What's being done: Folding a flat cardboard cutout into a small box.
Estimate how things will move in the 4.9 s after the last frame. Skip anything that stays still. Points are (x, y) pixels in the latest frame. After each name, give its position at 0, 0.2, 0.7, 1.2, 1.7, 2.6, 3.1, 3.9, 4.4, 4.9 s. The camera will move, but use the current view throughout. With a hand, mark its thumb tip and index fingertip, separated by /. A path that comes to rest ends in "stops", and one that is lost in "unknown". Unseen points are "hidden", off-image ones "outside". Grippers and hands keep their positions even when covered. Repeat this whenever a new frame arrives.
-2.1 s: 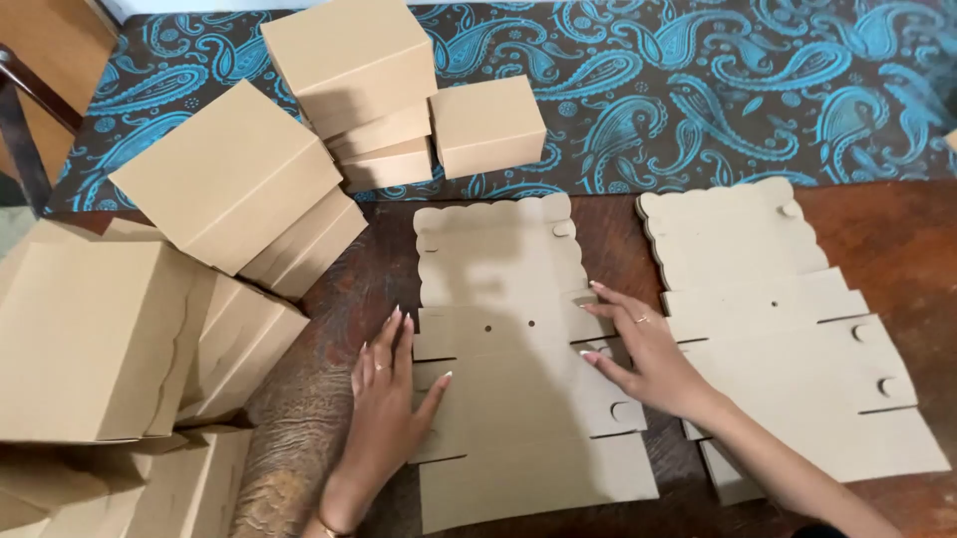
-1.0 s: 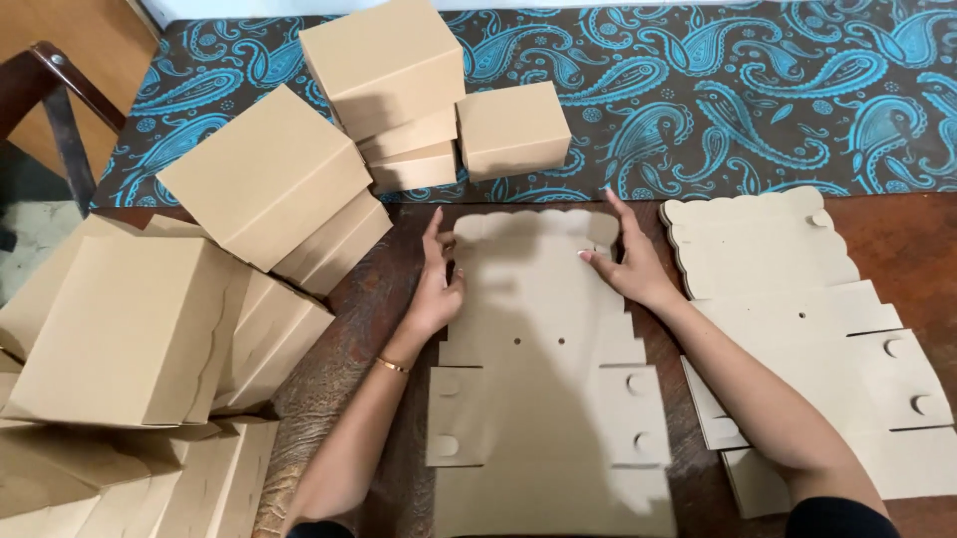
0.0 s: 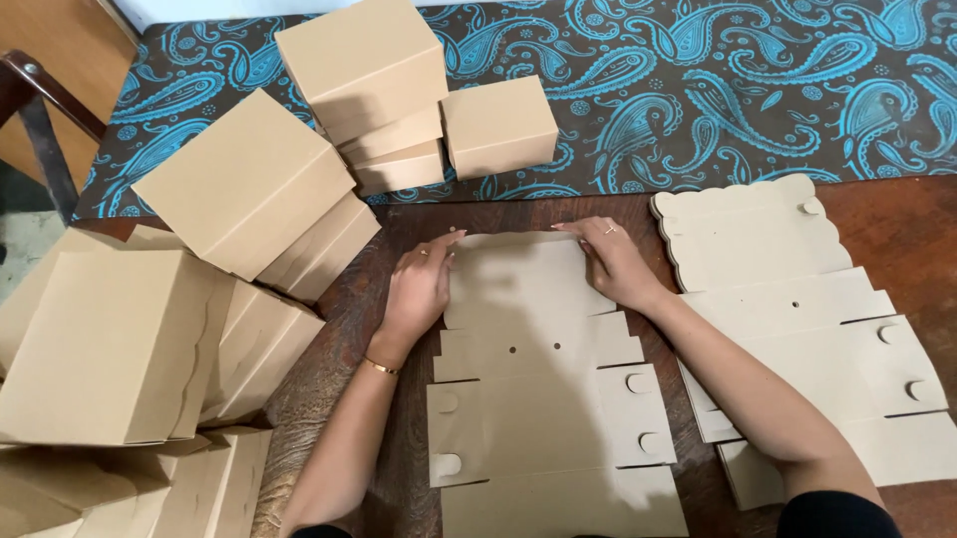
scalloped cardboard box cutout: (541, 375) (537, 374) (544, 378) (530, 375) (555, 376) (550, 333) (547, 328) (547, 326) (544, 319) (567, 329)
left hand: (450, 257)/(463, 234) (444, 252)/(453, 227) (465, 266)/(483, 259) (504, 319)/(480, 256) (568, 417)/(559, 322) (563, 373)/(554, 297) (565, 359)/(544, 307) (579, 459)/(554, 325) (574, 427)/(567, 322) (602, 471)/(595, 398)
right hand: (583, 242)/(557, 230) (592, 250)/(569, 229) (588, 247)/(568, 255) (566, 259)/(558, 248) (574, 257)/(580, 234) (595, 249)/(590, 248) (575, 303)/(556, 272) (555, 321)/(564, 272) (550, 295)/(567, 266) (575, 241)/(570, 210)

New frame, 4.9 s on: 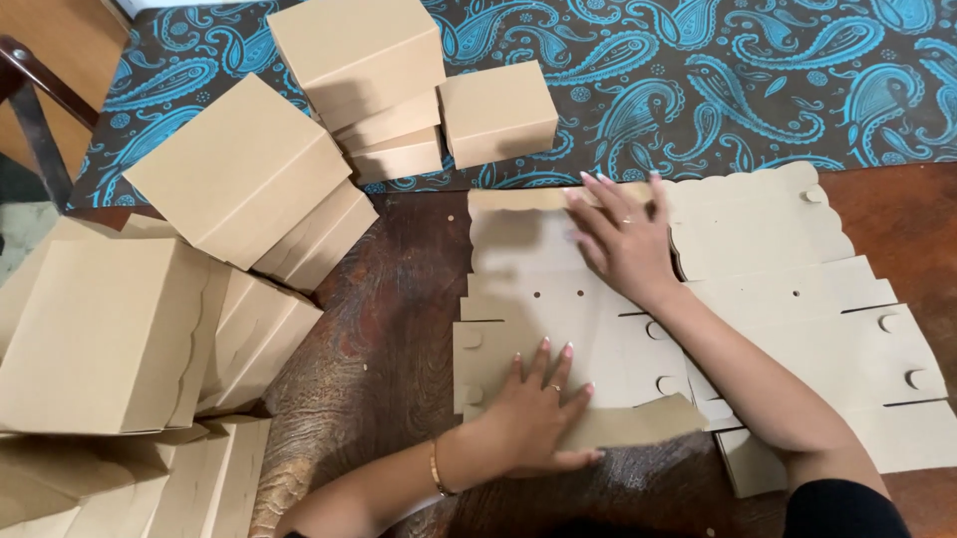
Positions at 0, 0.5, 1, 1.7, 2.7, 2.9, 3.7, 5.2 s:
left hand: (600, 457)/(593, 385) (567, 371)/(597, 339) (588, 388)/(603, 335) (550, 331)/(574, 299) (381, 222)/(311, 189) (377, 216)/(303, 187) (446, 171)/(405, 129) (531, 271)/(529, 222)
right hand: (574, 228)/(569, 197) (562, 253)/(547, 227) (564, 254)/(549, 229) (557, 286)/(538, 249) (592, 448)/(587, 425) (583, 485)/(587, 441) (575, 469)/(580, 428) (573, 488)/(550, 462)

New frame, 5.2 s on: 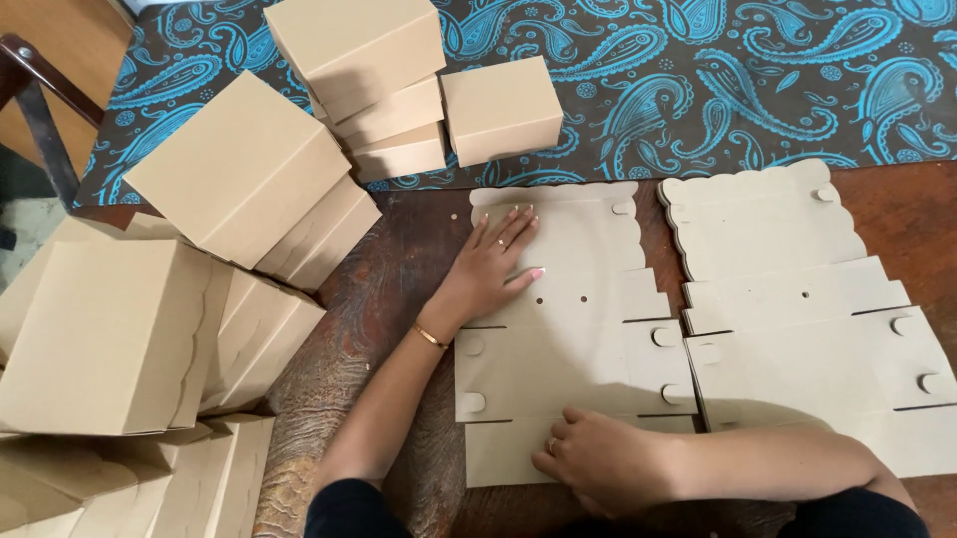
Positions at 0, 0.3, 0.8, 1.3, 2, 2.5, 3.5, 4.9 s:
scalloped cardboard box cutout: (567, 324) (567, 323) (566, 313) (564, 311) (560, 303) (560, 292) (535, 292) (536, 289)
left hand: (537, 272)/(536, 222) (537, 271)/(535, 222) (538, 275)/(537, 225) (538, 274)/(536, 225) (493, 258)/(457, 235) (488, 277)/(472, 240) (558, 296)/(546, 248) (541, 294)/(551, 245)
right hand: (578, 491)/(555, 465) (582, 484)/(548, 459) (498, 400)/(483, 345) (500, 399)/(479, 344) (497, 394)/(473, 341) (504, 380)/(481, 330) (498, 391)/(485, 378) (555, 275)/(568, 277)

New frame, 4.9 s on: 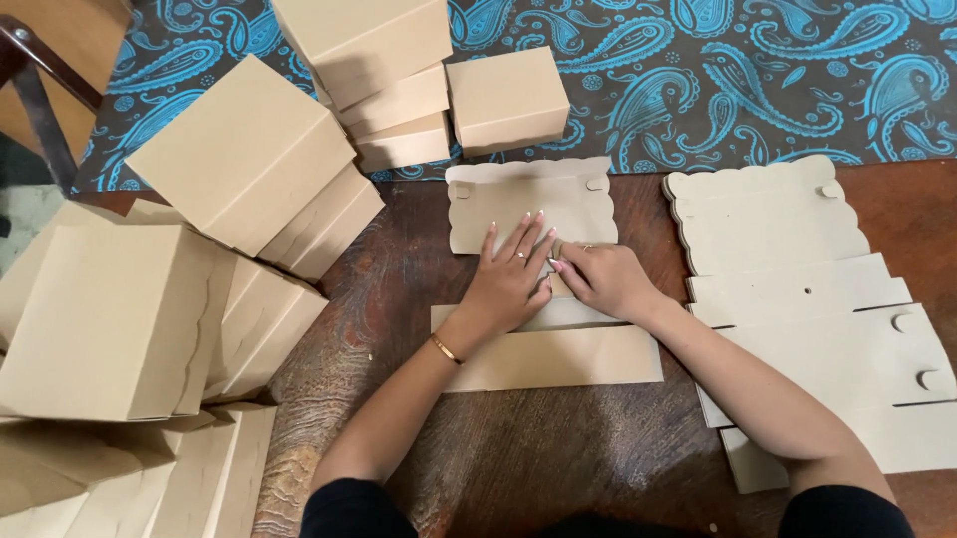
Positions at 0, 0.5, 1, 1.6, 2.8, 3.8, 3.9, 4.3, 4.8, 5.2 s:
left hand: (543, 285)/(555, 237) (487, 206)/(494, 178) (472, 209)/(443, 172) (560, 285)/(550, 219) (557, 283)/(536, 218) stops
right hand: (558, 267)/(571, 269) (579, 227)/(617, 181) (604, 216)/(614, 176) (545, 277)/(544, 222) stops

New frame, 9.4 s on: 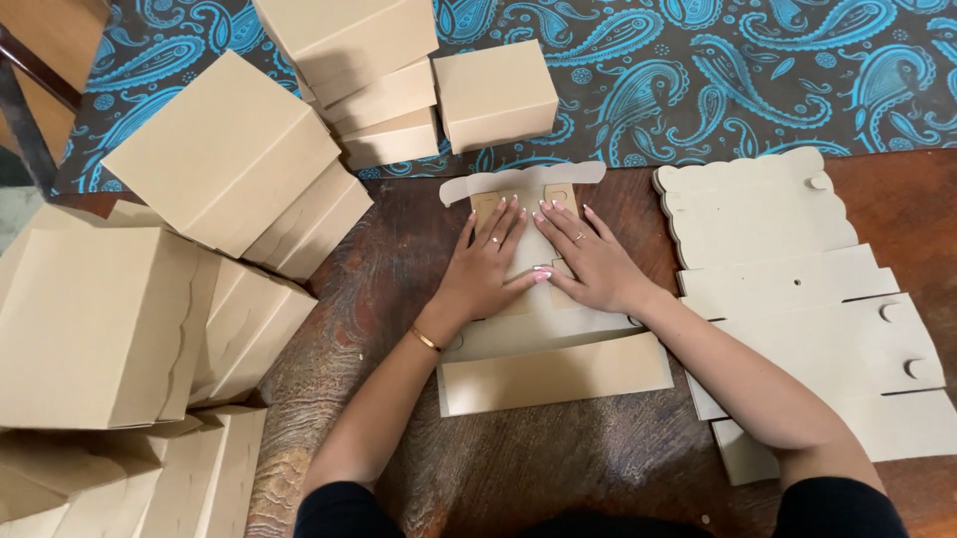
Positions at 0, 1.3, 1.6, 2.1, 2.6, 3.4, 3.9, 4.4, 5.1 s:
left hand: (544, 278)/(526, 217) (546, 278)/(526, 217) (546, 276)/(527, 217) (546, 279)/(527, 218) (548, 279)/(527, 219) (482, 210)/(465, 192) (495, 235)/(465, 179) (528, 250)/(505, 195) (536, 267)/(496, 188)
right hand: (540, 273)/(536, 225) (541, 273)/(538, 226) (541, 274)/(537, 225) (541, 273)/(537, 225) (543, 272)/(536, 224) (616, 197)/(588, 192) (571, 229)/(597, 169) (554, 250)/(549, 207) (558, 264)/(541, 219)

